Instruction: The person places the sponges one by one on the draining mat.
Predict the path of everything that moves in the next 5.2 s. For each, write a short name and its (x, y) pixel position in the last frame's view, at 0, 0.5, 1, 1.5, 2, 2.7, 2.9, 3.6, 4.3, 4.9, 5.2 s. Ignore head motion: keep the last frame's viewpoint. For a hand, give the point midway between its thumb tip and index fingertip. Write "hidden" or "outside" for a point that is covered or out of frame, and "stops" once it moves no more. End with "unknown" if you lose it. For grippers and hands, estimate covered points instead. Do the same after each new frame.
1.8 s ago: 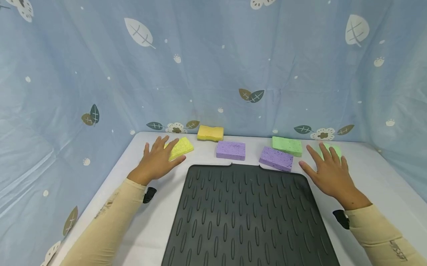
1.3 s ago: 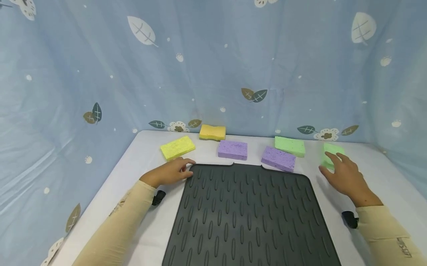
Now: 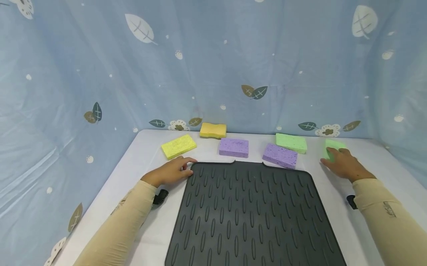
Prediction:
light green sponge: (336, 149) (335, 147) (333, 147) (333, 149) (331, 148) (321, 151) (319, 152) (314, 154) (303, 158) (292, 164) (288, 167)
right hand: (328, 155) (330, 154) (332, 154) (336, 153) (333, 152) (321, 156) (320, 157) (317, 160) (306, 165) (295, 173) (292, 176)

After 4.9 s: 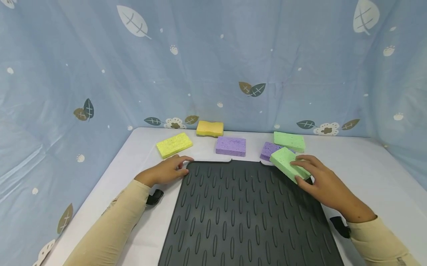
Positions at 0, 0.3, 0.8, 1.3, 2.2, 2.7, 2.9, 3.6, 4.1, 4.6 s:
light green sponge: (290, 164) (286, 167) (281, 175) (282, 179) stops
right hand: (293, 173) (289, 176) (286, 183) (285, 185) (286, 184) (288, 182) (288, 182) (287, 182) (289, 176) (294, 163)

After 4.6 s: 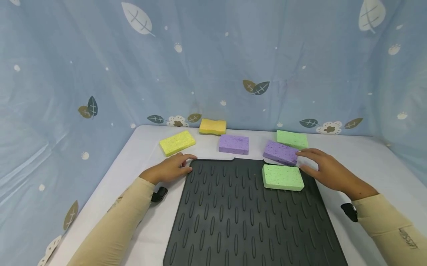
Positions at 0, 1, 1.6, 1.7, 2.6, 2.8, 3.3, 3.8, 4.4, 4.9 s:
speckled purple sponge: (281, 153) (281, 153) (281, 153) (282, 153) (288, 152) (289, 151) (292, 156) (293, 169) (291, 185) (291, 199)
right hand: (298, 162) (288, 159) (286, 159) (286, 158) (294, 156) (297, 156) (299, 163) (300, 177) (298, 193) (299, 207)

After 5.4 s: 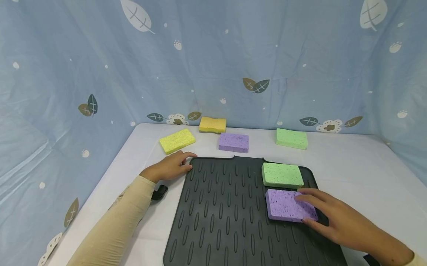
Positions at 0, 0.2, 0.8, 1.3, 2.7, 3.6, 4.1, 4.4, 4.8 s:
right hand: (298, 212) (299, 215) (298, 217) (298, 218) (301, 177) (298, 153) (294, 146) (293, 142) (292, 140)

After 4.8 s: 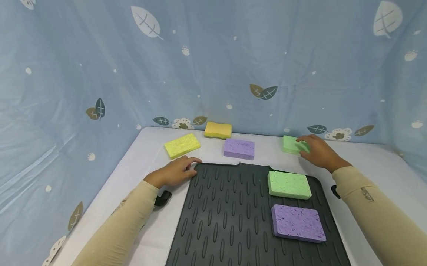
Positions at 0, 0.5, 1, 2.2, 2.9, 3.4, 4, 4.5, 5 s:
light green sponge: (298, 146) (297, 145) (297, 145) (297, 147) (300, 148) (297, 148) (290, 149) (283, 153) (270, 157)
right hand: (299, 147) (296, 147) (296, 148) (298, 150) (300, 151) (297, 153) (290, 154) (282, 159) (271, 164)

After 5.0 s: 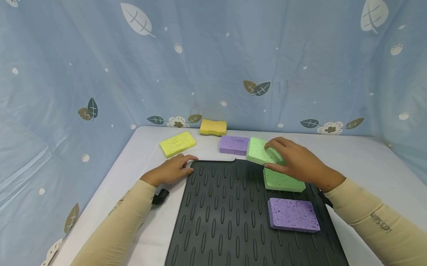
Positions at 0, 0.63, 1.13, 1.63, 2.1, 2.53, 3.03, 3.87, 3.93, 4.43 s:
light green sponge: (265, 152) (252, 158) (244, 164) (242, 171) (244, 174) stops
right hand: (266, 159) (254, 166) (246, 173) (244, 180) (245, 182) (247, 185) (247, 184) (253, 178) (256, 177) (284, 167)

